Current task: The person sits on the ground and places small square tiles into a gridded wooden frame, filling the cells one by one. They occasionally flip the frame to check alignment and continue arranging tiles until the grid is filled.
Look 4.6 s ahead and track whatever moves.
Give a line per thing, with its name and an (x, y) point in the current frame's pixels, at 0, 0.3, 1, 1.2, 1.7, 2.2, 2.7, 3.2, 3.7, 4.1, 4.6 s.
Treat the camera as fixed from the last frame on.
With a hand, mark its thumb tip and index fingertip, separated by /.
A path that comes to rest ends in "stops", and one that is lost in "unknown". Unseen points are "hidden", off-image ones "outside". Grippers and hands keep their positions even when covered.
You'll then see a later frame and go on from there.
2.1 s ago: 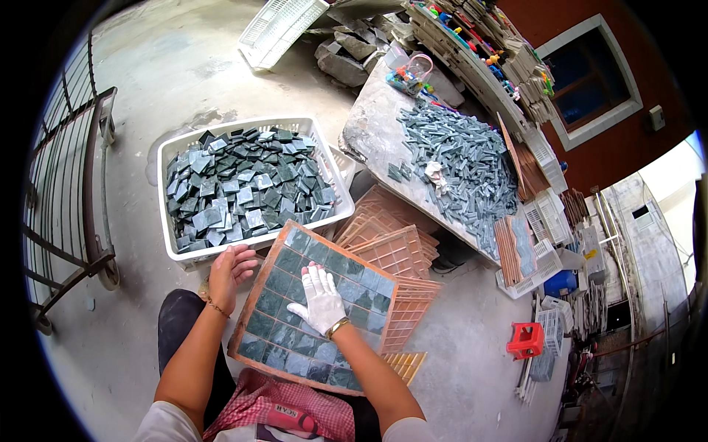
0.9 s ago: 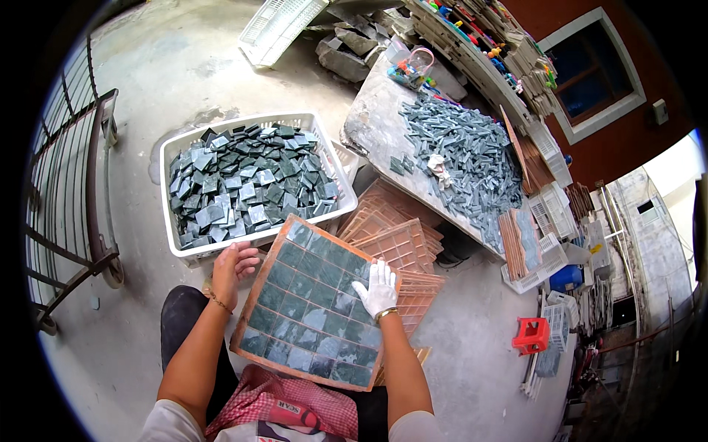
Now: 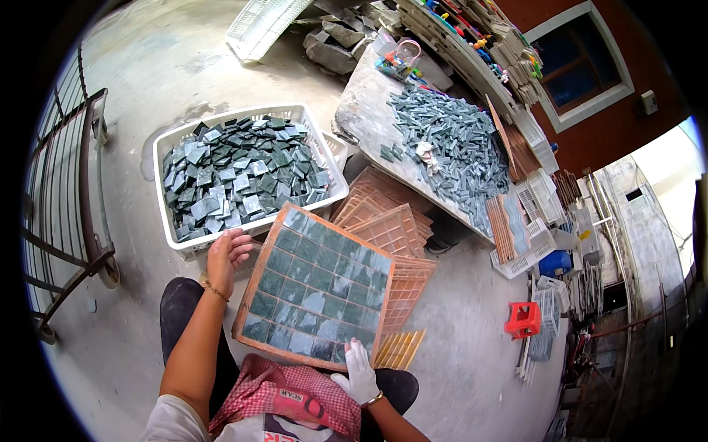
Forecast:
left hand: (225, 231)/(241, 232) (234, 235)/(244, 236) (265, 295)/(263, 266) (266, 294)/(264, 265) (247, 284)/(245, 277) (239, 273)/(237, 282) (240, 275)/(235, 285) (242, 276)/(243, 261) (248, 269)/(251, 254) (248, 270)/(253, 258) (249, 270)/(241, 259)
right hand: (332, 373)/(350, 343) (324, 377)/(351, 346) (294, 370)/(309, 339) (278, 355)/(296, 324) (367, 344)/(377, 338) (372, 342)/(371, 338) (368, 341)/(367, 337) (366, 343)/(368, 338) (392, 338)/(397, 334) (395, 369)/(395, 372) (409, 388)/(411, 386)

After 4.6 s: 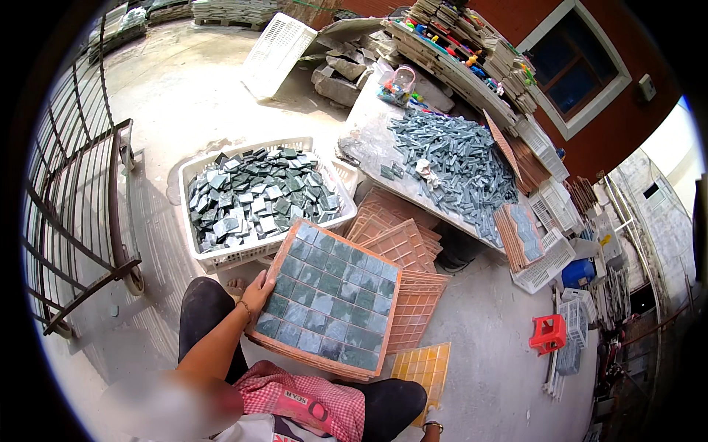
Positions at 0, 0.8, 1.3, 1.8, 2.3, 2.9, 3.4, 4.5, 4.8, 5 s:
brown grid tray filled with green tiles: (326, 296) (310, 290) hidden hidden hidden hidden hidden hidden hidden hidden
yellow grid tray: (419, 379) (386, 299) (337, 301) (331, 297) (335, 301) stops
small handful of green square tiles: hidden hidden hidden hidden hidden hidden (232, 217) (322, 305) (310, 292) (310, 292)
left hand: (272, 280)/(267, 272) (286, 275)/(286, 275) (300, 293)/(290, 267) (302, 295)/(288, 268) (250, 237)/(240, 232) (261, 235)/(239, 219) (243, 230)/(236, 219) (328, 325)/(330, 308) (328, 304)/(323, 286) (324, 289)/(318, 276)
right hand: (434, 407)/(437, 406) (434, 363)/(434, 342) (393, 352)/(398, 351) (345, 290)/(361, 271) (322, 276)/(337, 253) (322, 280)/(336, 256) (317, 276)/(333, 254) (356, 265)/(356, 257) stops

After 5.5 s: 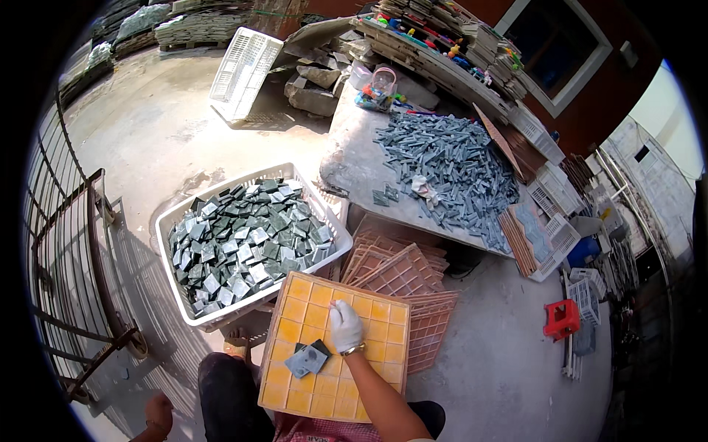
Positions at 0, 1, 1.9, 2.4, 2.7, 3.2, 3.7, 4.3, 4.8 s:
left hand: (168, 404)/(172, 404) (264, 356)/(265, 351) (259, 355)/(257, 346) (166, 415)/(160, 413) (173, 346)/(167, 344) (248, 276)/(235, 241) (279, 273)/(273, 253) (278, 294)/(279, 263) (275, 284)/(281, 267)
right hand: (330, 309)/(330, 304) (310, 302)/(312, 298) (314, 305)/(317, 300) (320, 309)/(320, 305) (331, 312)/(331, 306) (334, 319)/(336, 313) stops

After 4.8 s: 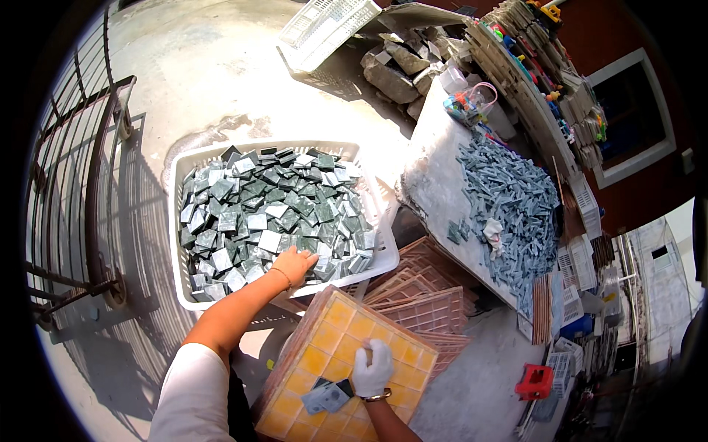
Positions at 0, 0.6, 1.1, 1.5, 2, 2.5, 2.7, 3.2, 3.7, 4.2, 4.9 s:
handful of green square tiles: (310, 261) (313, 252) (350, 377) (351, 399) (351, 399) (351, 399) (351, 399) (351, 399) (351, 399) (351, 399) hidden
handful of green square tiles: hidden hidden hidden hidden hidden (342, 264) (338, 263) (337, 263) (341, 260) (361, 364) (338, 360)
left hand: (302, 275)/(315, 258) (317, 259)/(320, 243) (340, 399)/(356, 374) (367, 389)/(361, 378) (365, 362)/(366, 355) (372, 357)/(372, 351) (376, 354)/(376, 349) (375, 348)/(375, 341) (375, 345)/(374, 339) (321, 272)/(320, 259) (312, 258)/(312, 252)
right hand: (364, 349)/(369, 342) (363, 349)/(368, 343) (379, 344)/(379, 334) (382, 272)/(386, 270) (322, 279)/(351, 266) (341, 280)/(348, 263) (340, 282)/(345, 263) (341, 286)/(344, 268) (345, 274)/(348, 253) (386, 381)/(371, 361) (353, 271)/(358, 255)

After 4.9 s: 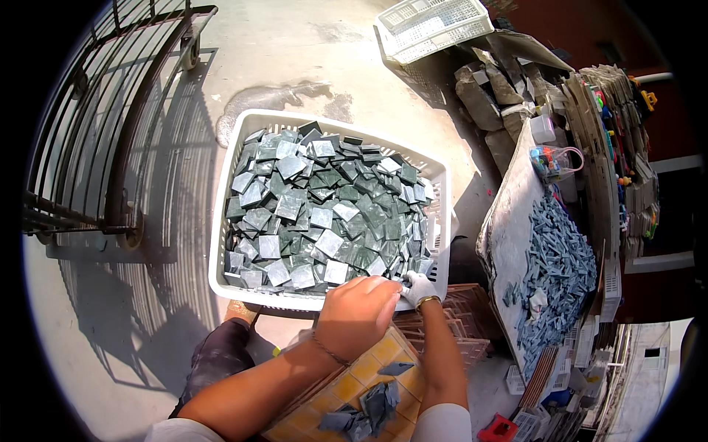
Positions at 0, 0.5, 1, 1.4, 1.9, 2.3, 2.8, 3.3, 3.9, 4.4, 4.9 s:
handful of green square tiles: hidden (412, 270) (411, 271) (415, 281) (427, 382) (394, 399) stops
handful of green square tiles: hidden hidden hidden hidden hidden hidden hidden hidden (408, 225) (416, 231) (445, 249)
left hand: (392, 298)/(395, 291) (396, 300)/(397, 290) (395, 302)/(395, 293) (397, 302)/(399, 293) (390, 291)/(394, 284) (384, 286)/(388, 279) (405, 337)/(408, 329) (411, 341)/(414, 333) (408, 341)/(413, 334) (414, 342)/(415, 336) (407, 309)/(410, 299)
right hand: (395, 290)/(404, 276) (398, 292)/(407, 278) (407, 286)/(399, 278) (416, 290)/(415, 276) (437, 391)/(424, 380) (420, 286)/(432, 273) (382, 263)/(412, 222) (403, 251)/(433, 227) (391, 238)/(409, 219) (408, 242)/(417, 224) (433, 254)/(443, 237)

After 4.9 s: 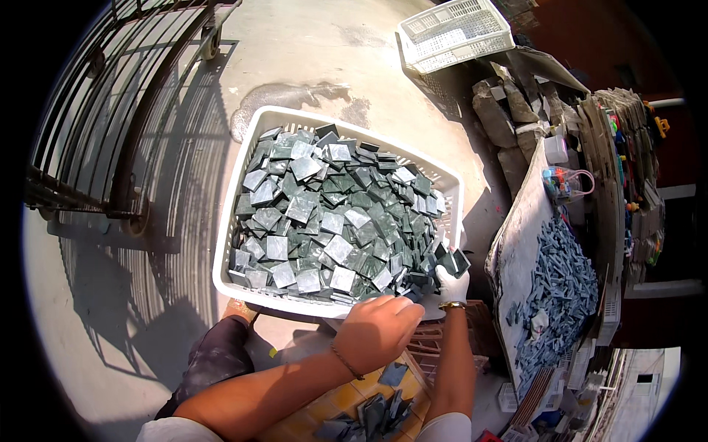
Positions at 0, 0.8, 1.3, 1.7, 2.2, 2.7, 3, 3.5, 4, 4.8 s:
yellow grid tray: (356, 403) (356, 403) (356, 403) (356, 403) (356, 403) (356, 403) (356, 403) (356, 403) (356, 403) (366, 419)
handful of green square tiles: (451, 263) (383, 406) stops
handful of green square tiles: hidden hidden hidden (410, 284) (415, 273) (413, 274) (414, 273) (412, 277) (448, 341) (393, 414)
left hand: (413, 323)/(416, 314) (389, 298)/(394, 289) (399, 308)/(401, 300) (401, 310)/(403, 301) (401, 306)/(404, 298) (404, 309)/(408, 302) (402, 308)/(406, 302) (407, 305)/(410, 299) (398, 295)/(402, 288) (347, 374)/(363, 360)
right hand: (439, 267)/(450, 250) (419, 376)/(423, 349) (403, 303)/(418, 265) (417, 287)/(418, 275) (383, 290)/(410, 271) (383, 289)/(407, 270) (393, 285)/(408, 268) (399, 282)/(411, 274) (449, 348)/(455, 326) outside

